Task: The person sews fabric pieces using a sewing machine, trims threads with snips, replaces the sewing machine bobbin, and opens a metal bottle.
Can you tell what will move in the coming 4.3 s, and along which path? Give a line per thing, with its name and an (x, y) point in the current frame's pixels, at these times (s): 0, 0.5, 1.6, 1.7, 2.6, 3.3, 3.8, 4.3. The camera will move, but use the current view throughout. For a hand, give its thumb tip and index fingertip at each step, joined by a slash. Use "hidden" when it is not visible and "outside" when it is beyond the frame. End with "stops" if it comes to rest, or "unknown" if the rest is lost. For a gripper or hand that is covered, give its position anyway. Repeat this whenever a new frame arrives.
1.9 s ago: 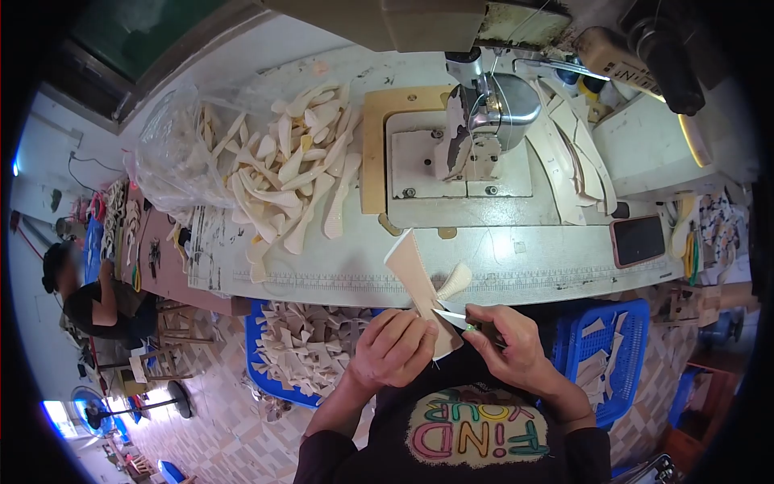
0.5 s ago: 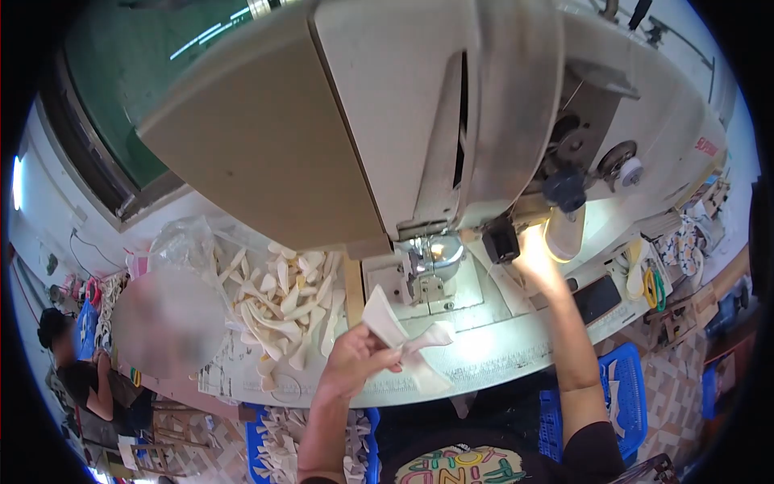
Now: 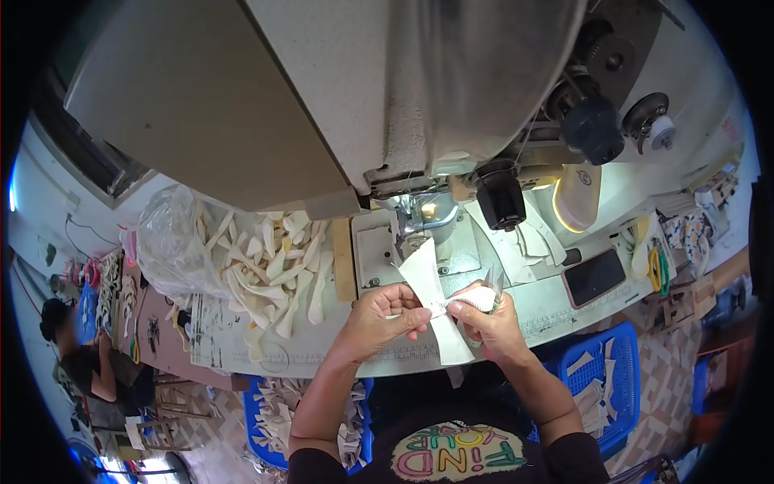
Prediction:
green-handled thread snips: (493, 288) (489, 303) (421, 318) (433, 304) (439, 263) (438, 260) (570, 309) (648, 246)
cross-shaped cream strap assembly: (437, 309) (429, 313) (397, 259) (412, 242) (422, 252) (422, 248) (421, 244) (422, 238)
left hand: (429, 315)/(427, 305) (416, 322)/(417, 311) (374, 258)/(375, 247) (389, 240)/(391, 230) (391, 222)/(390, 220) (390, 222)/(391, 220) (388, 219)/(386, 210) (393, 220)/(393, 214)
right hand: (453, 308)/(455, 304) (451, 307)/(447, 309) (423, 279)/(409, 265) (436, 265)/(424, 247) (436, 253)/(423, 226) (438, 244)/(436, 214) (566, 267)/(575, 248) (648, 223)/(653, 210)

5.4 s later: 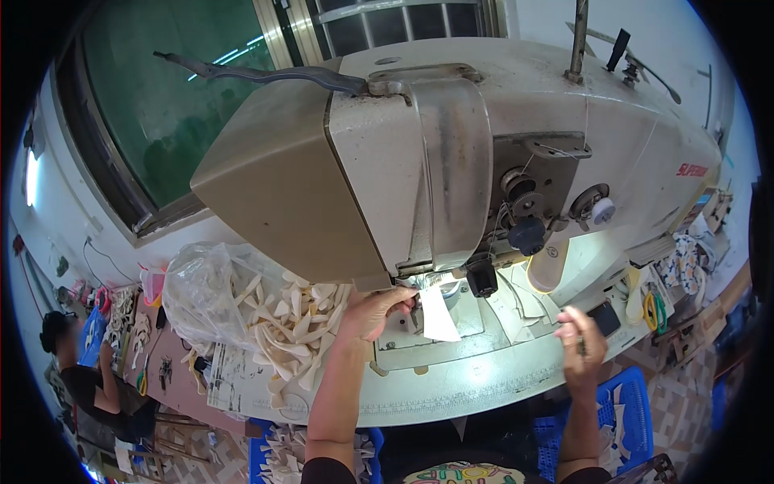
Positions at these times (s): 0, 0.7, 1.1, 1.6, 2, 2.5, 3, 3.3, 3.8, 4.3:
green-handled thread snips: (582, 346) (484, 382) (487, 379) (506, 379) (475, 393) (491, 377) (498, 386) (480, 370) (433, 411) (451, 393)
cross-shaped cream strap assembly: (433, 305) (456, 358) (463, 361) (452, 372) (445, 374) (446, 384) (436, 393) (420, 379) (317, 404) (270, 463)
left hand: (411, 289)/(411, 284) (447, 367)/(438, 364) (456, 371)/(447, 352) (441, 384)/(446, 380) (437, 394)/(446, 389) (437, 398)/(443, 396) (425, 396)/(423, 396) (402, 390)/(395, 385) (297, 408)/(302, 404) (260, 471)/(253, 468)
right hand: (568, 327)/(569, 311) (488, 394)/(496, 376) (491, 384)/(500, 371) (502, 390)/(512, 376) (480, 402)/(485, 391) (490, 388)/(496, 376) (475, 392)/(486, 359) (462, 378)/(456, 374) (445, 410)/(430, 397) (435, 395)/(430, 394)

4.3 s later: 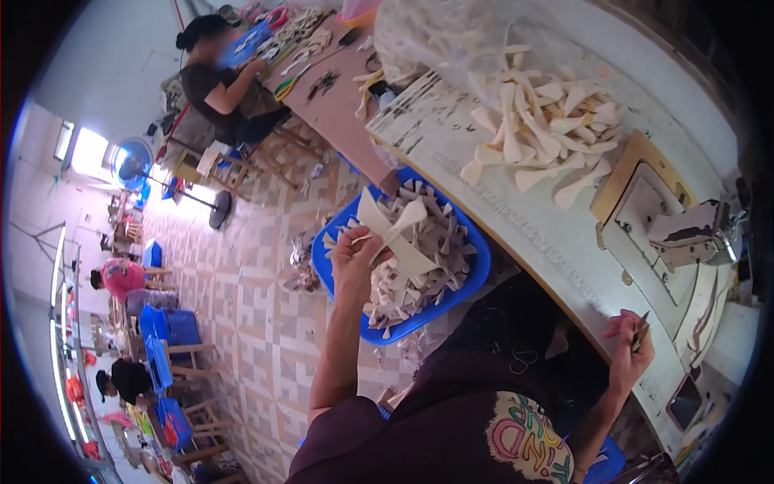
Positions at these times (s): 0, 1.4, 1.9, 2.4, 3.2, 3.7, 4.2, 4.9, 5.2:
green-handled thread snips: (637, 335) (637, 332) (638, 331) (681, 349) (658, 335) (635, 376) (657, 347) (640, 365) (625, 376)
narrow cream padded strap: hidden hidden (590, 91) (607, 210) (592, 252) (641, 309) (632, 347) (620, 363) (607, 369)
flat cream hourglass fabric piece: (696, 307) (696, 307) (696, 307) (702, 299) (633, 318) (640, 308) stops
left hand: (374, 238)/(366, 229) (578, 171)/(577, 144) (614, 112)/(608, 93) (612, 181)/(615, 188) (599, 264)/(606, 233) (621, 311)/(622, 302) (634, 342)/(617, 346) (620, 370)/(607, 369) (606, 374)/(597, 373)
right hand: (627, 321)/(622, 314) (630, 323)/(630, 316) (632, 324)/(631, 316) (681, 340)/(687, 330) (645, 333)/(638, 339) (648, 346)/(664, 331) (642, 356)/(631, 359) (629, 371)/(613, 383) (614, 382)/(608, 385)

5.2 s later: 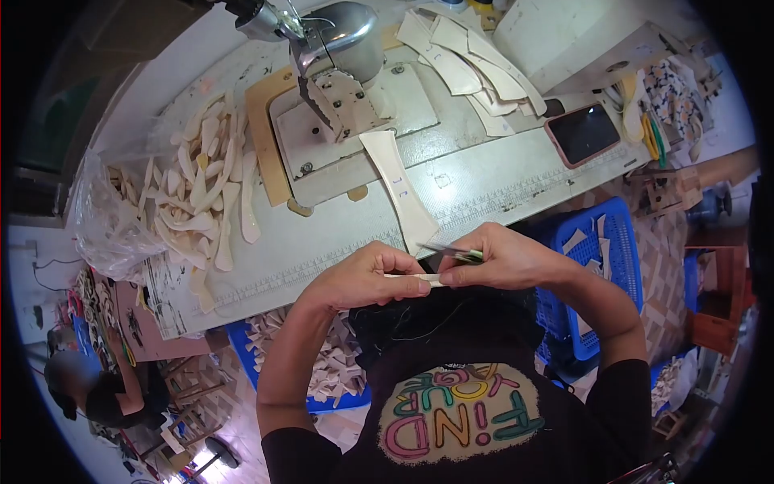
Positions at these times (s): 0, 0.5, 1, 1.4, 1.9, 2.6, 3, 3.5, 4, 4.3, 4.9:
green-handled thread snips: (457, 253) (452, 251) (453, 233) (445, 223) (446, 220) (416, 154) (423, 177) (426, 190) (425, 194) (430, 204) (428, 205)
narrow cream padded strap: (427, 280) (427, 265) (426, 277) (422, 270) (418, 264) (400, 190) (401, 223) (402, 245) (405, 243) (408, 245) (405, 251)
flat cream hourglass fabric piece: (399, 191) (399, 191) (399, 191) (399, 191) (399, 191) (400, 192) (405, 221) (409, 237) (408, 237) (409, 243) (409, 249)
left hand: (429, 287)/(425, 293) (431, 273)/(430, 280) (421, 279)/(427, 292) (417, 273)/(421, 284) (414, 268)/(417, 280) (392, 195)/(387, 205) (392, 222)/(402, 236) (408, 254)/(414, 247) (396, 245)/(406, 248) (394, 245)/(405, 256) (396, 248)/(404, 260)
right hand: (450, 277)/(455, 280) (454, 269)/(458, 265) (437, 269)/(442, 279) (436, 264)/(441, 270) (435, 260)/(439, 267) (413, 181)/(425, 174) (418, 215)/(426, 219) (418, 232)/(424, 234) (420, 234)/(425, 238) (424, 233)/(424, 239) (415, 241)/(430, 247)

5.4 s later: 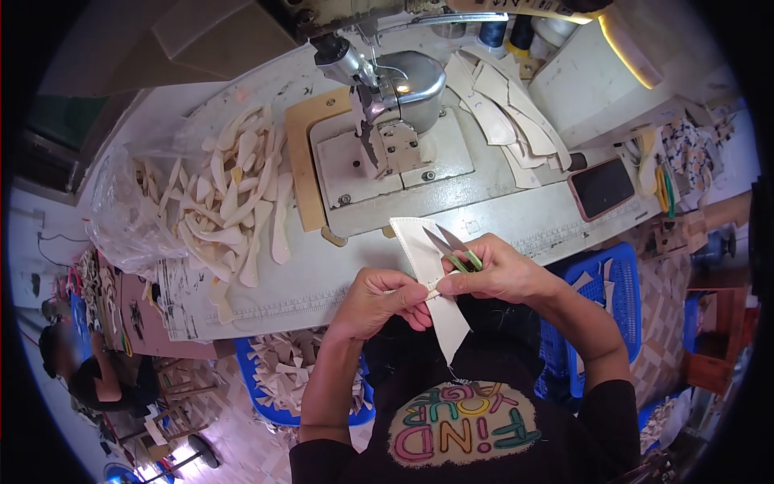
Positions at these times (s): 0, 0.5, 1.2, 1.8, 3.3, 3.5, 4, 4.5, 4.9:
green-handled thread snips: (456, 252) (439, 225) (406, 289) (398, 164) (408, 160) (411, 160) (610, 217) (691, 147) (677, 156)
narrow cream padded strap: (431, 289) (395, 263) (372, 224) (368, 102) hidden hidden hidden hidden hidden
flat cream hourglass fabric piece: (433, 287) (396, 264) (366, 223) (387, 137) (392, 151) (394, 151) (389, 144) (386, 140) (390, 148)
left hand: (420, 284)/(427, 298) (389, 261)/(387, 274) (359, 220)/(364, 235) (361, 88)/(362, 101) (343, 105)/(347, 113) (342, 105)/(346, 114) (338, 98)/(341, 106) (338, 98)/(338, 104) (329, 97)/(323, 90)
right hand: (443, 287)/(455, 290) (413, 258)/(420, 250) (416, 232)/(396, 224) (422, 130)/(395, 96) (438, 129)/(421, 92) (432, 133)/(418, 96) (603, 156)/(617, 133) (683, 127)/(697, 106) (679, 136)/(687, 114)

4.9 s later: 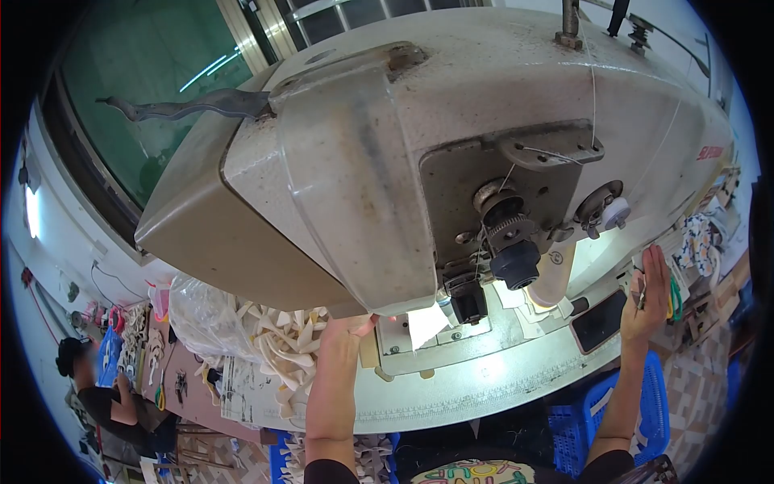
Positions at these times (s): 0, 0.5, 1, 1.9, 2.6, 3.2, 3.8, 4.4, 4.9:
left hand: (389, 286)/(385, 280) (388, 286)/(387, 283) (397, 291)/(396, 293) (407, 298)/(406, 301) (402, 301)/(406, 308) (403, 295)/(400, 308) (403, 303)/(392, 308) (392, 296)/(379, 312) (393, 296)/(379, 311)
right hand: (643, 272)/(649, 250) (734, 140)/(728, 139) (730, 160)/(725, 157) (633, 277)/(636, 272) (732, 127)/(726, 127) (724, 110)/(723, 122) (728, 192)/(728, 182) (642, 264)/(648, 243) (639, 275)/(640, 255)

